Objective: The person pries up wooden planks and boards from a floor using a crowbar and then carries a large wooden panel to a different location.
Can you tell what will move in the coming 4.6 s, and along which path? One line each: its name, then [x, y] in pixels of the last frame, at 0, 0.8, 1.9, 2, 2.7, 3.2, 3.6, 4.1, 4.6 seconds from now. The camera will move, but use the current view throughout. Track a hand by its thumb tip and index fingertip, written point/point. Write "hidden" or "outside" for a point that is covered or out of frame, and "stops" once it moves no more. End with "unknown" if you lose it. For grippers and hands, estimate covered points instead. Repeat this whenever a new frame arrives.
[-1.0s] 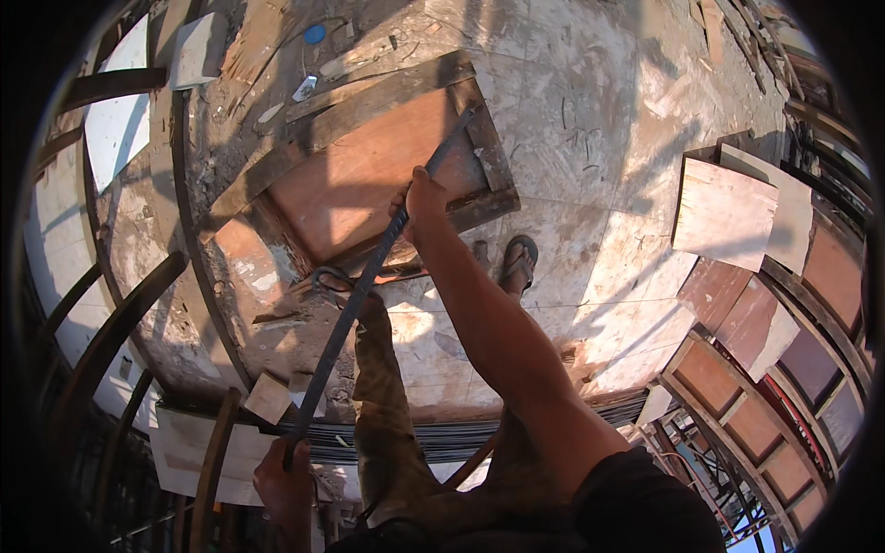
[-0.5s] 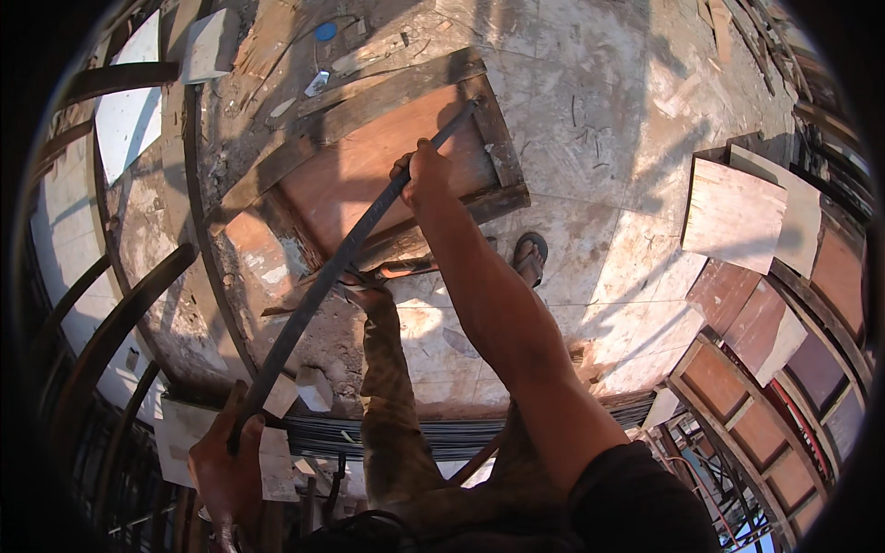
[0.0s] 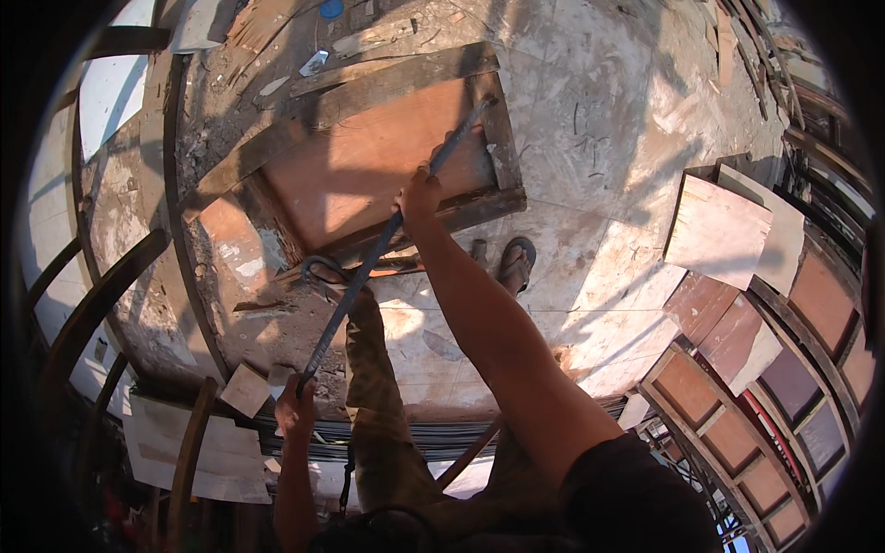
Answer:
long steel crowbar: [384, 238] [375, 213] [367, 239] [341, 245] [360, 233] [365, 237] [347, 233] [410, 249] [457, 261]
hammer with orange and black handle: [412, 263] [412, 263] [422, 266] [404, 269] [449, 294] [496, 282] [487, 182] [482, 173] [487, 189]
left hand: [311, 381]/[303, 380] [276, 337]/[272, 335] [283, 486]/[258, 482] [288, 490]/[262, 483] [277, 482]/[267, 482] [264, 493]/[261, 500] [216, 548]/[221, 552] outside [460, 468]/[456, 466]
right hand: [421, 162]/[412, 178] [412, 233]/[416, 234] [422, 263]/[434, 271] [420, 257]/[423, 269] [472, 261]/[470, 274] [506, 248]/[513, 252] [483, 169]/[493, 167] [480, 158]/[488, 161] [489, 172]/[506, 168]

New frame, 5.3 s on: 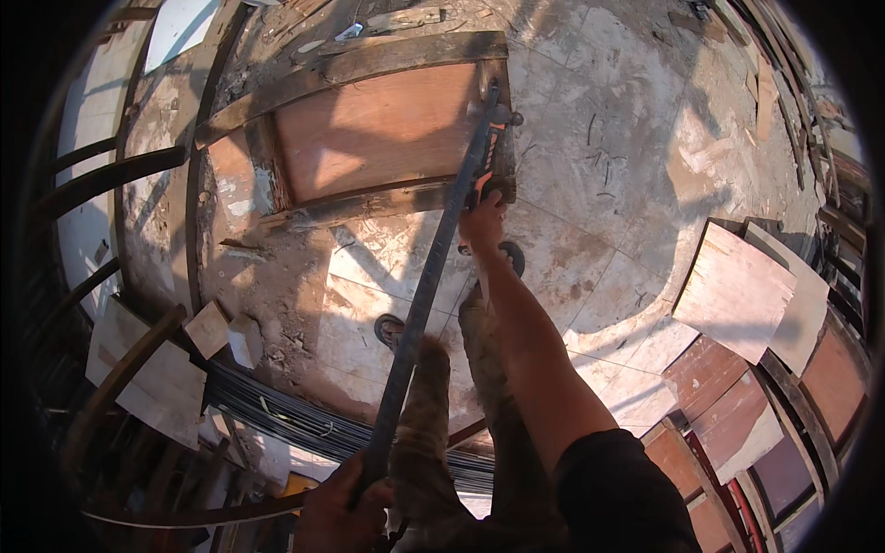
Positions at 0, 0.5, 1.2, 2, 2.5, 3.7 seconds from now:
long steel crowbar: [433, 270] [425, 262] [458, 257] [424, 267] [429, 250] [440, 239]
hammer with orange and black handle: [484, 176] [477, 174] [475, 180] [463, 180] stops
left hand: [387, 485]/[388, 471] [374, 516]/[361, 476] [420, 426]/[408, 408] [380, 394]/[372, 377] [379, 382]/[370, 366] [414, 409]/[405, 425]
right hand: [465, 209]/[490, 195] [457, 206]/[477, 194] [456, 197]/[477, 185] [453, 194]/[462, 199] [438, 192]/[453, 202] [446, 191]/[444, 215]

